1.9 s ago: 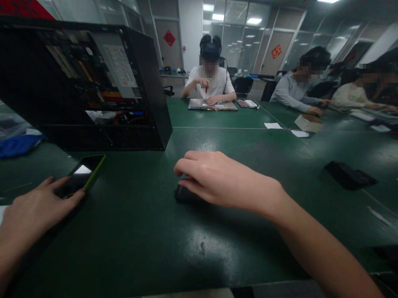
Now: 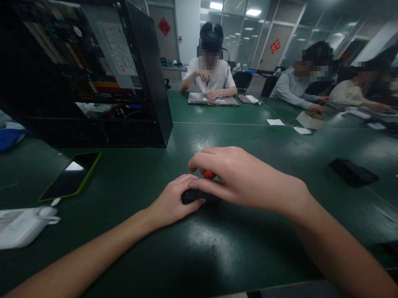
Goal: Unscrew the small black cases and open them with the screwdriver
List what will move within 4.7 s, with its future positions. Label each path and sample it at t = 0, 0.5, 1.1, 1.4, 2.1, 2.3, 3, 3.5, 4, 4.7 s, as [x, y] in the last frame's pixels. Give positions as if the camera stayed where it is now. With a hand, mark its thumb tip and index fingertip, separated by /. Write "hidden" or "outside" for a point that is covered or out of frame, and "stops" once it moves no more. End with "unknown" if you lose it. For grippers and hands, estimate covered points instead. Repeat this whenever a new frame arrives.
orange and black screwdriver: [208, 176] [232, 176] [254, 176] [254, 178] [251, 172] [246, 174] [253, 181] [253, 181] [254, 195] [240, 195]
small black case with green circuit board: [198, 196] [195, 196] [211, 191] [212, 190] [213, 192] [215, 192] [214, 194] [215, 193] [212, 192] [209, 191]
flat black case lid: [198, 194] [195, 194] [212, 189] [212, 188] [213, 190] [215, 190] [214, 192] [215, 191] [212, 191] [209, 190]
left hand: [204, 200]/[205, 188] [204, 199]/[205, 191] [221, 203]/[221, 186] [221, 203]/[221, 186] [221, 202]/[220, 186] [221, 203]/[221, 187] [221, 204]/[221, 188] [222, 203]/[221, 188] [220, 204]/[220, 187] [220, 202]/[219, 185]
right hand: [195, 182]/[197, 178] [206, 188]/[198, 186] [256, 167]/[264, 172] [256, 168]/[262, 172] [250, 164]/[256, 167] [243, 166]/[249, 173] [247, 175]/[261, 182] [249, 183]/[266, 177] [248, 200]/[260, 204] [234, 199]/[239, 205]

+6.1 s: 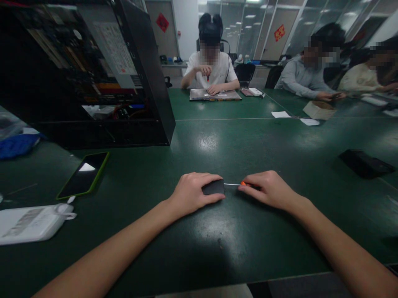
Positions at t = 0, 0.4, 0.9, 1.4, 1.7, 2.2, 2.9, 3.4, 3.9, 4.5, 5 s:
orange and black screwdriver: [245, 185] [232, 183] [238, 186] [235, 189] [232, 192] [234, 189] [235, 187] [234, 189] [238, 189] [233, 188] [232, 188]
left hand: [223, 197]/[222, 179] [224, 197]/[222, 179] [207, 197]/[211, 180] [210, 197]/[212, 177] [211, 195]/[213, 176] [212, 195]/[214, 174] [212, 194]/[213, 171] [211, 197]/[214, 172] [209, 194]/[214, 174] stops
right hand: [238, 189]/[243, 191] [226, 189]/[228, 187] [233, 192]/[238, 191] [231, 196]/[236, 193] [229, 199]/[235, 195] [230, 197]/[237, 194] [230, 195]/[242, 189] [230, 196]/[240, 190] [233, 195]/[243, 189] [227, 197]/[239, 191] [226, 195]/[238, 193]

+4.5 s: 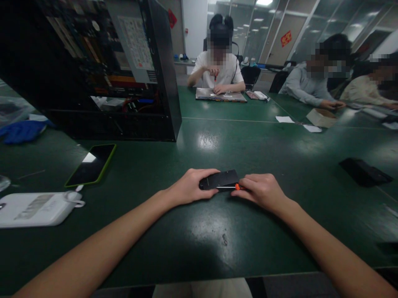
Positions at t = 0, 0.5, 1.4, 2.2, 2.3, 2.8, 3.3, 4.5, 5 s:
orange and black screwdriver: [238, 187] [238, 187] [240, 186] [244, 171] [241, 172] hidden hidden [240, 182] [240, 182]
small black case with green circuit board: [219, 183] [219, 182] [219, 180] [218, 183] [218, 183] [218, 183] [218, 183] [226, 182] [392, 181]
flat black case lid: [220, 178] [220, 178] [220, 176] [213, 162] [213, 164] [215, 171] [215, 169] [237, 164] [237, 164]
left hand: [217, 192]/[222, 173] [218, 191]/[221, 173] [218, 188]/[220, 171] [208, 160]/[209, 164] [208, 160]/[208, 163] [212, 163]/[213, 162] [214, 168]/[215, 161] [217, 189]/[217, 172] [217, 185]/[220, 180]
right hand: [234, 195]/[244, 190] [232, 193]/[243, 192] [234, 192]/[246, 191] [243, 174]/[242, 172] [242, 175]/[242, 173] [225, 181]/[220, 163] [225, 180]/[218, 168] [227, 189]/[224, 177] [375, 182]/[381, 174]

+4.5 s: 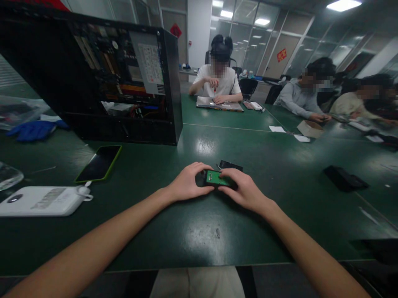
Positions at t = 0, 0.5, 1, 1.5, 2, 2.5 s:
small black case with green circuit board: [220, 180] [357, 185] [361, 195] [368, 211] stops
flat black case lid: [231, 166] [231, 166] [231, 166] [229, 166] [228, 167] [255, 149]
left hand: [213, 189]/[213, 173] [213, 185]/[215, 181] [215, 189]/[217, 189] [212, 187]/[214, 188] stops
right hand: [221, 189]/[219, 178] [349, 186]/[354, 180] unknown

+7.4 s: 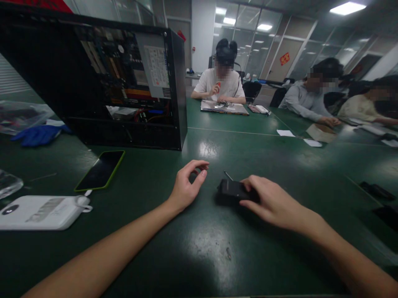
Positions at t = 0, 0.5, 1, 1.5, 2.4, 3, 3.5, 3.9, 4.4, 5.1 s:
orange and black screwdriver: [230, 178] [240, 189] [249, 177] [259, 179] [241, 175] [239, 166] [236, 170] [228, 177] [230, 183] [229, 185]
small black case: [239, 192] [222, 196] [222, 200] [222, 200] [222, 199] [219, 194] stops
left hand: [206, 171]/[209, 165] [220, 190]/[223, 185] [223, 208]/[230, 193] [227, 208]/[232, 193] [227, 207]/[230, 191] [219, 201]/[221, 188] [216, 201]/[221, 187] [216, 201]/[221, 187] [216, 200]/[221, 189] [221, 200]/[222, 189]
right hand: [245, 200]/[248, 192] [239, 205]/[240, 188] [255, 176]/[255, 171] [267, 174]/[268, 165] [240, 177]/[232, 177] [236, 171]/[233, 169] [233, 172]/[233, 174] [225, 177]/[225, 180] [225, 185]/[227, 186] [229, 178]/[226, 182]

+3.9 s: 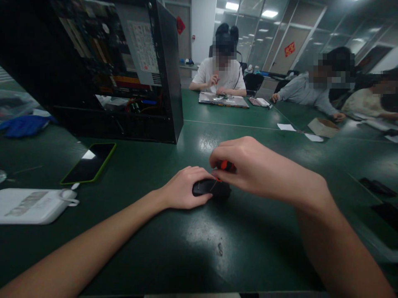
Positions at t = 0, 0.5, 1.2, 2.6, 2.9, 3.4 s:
orange and black screwdriver: [221, 171] [222, 178] [220, 180] [225, 174] [237, 176] [260, 170]
small black case: [211, 189] [212, 189] [213, 190] [212, 189] [214, 190] [220, 190]
left hand: [210, 196]/[216, 182] [210, 195]/[215, 183] [215, 195]/[216, 183] [216, 194]/[218, 182] [217, 197]/[222, 182] [230, 197]/[232, 184]
right hand: [217, 171]/[218, 175] [216, 180]/[218, 181] [220, 172]/[217, 177] [227, 170]/[219, 173] [244, 174]/[241, 180] [262, 172]/[256, 177]

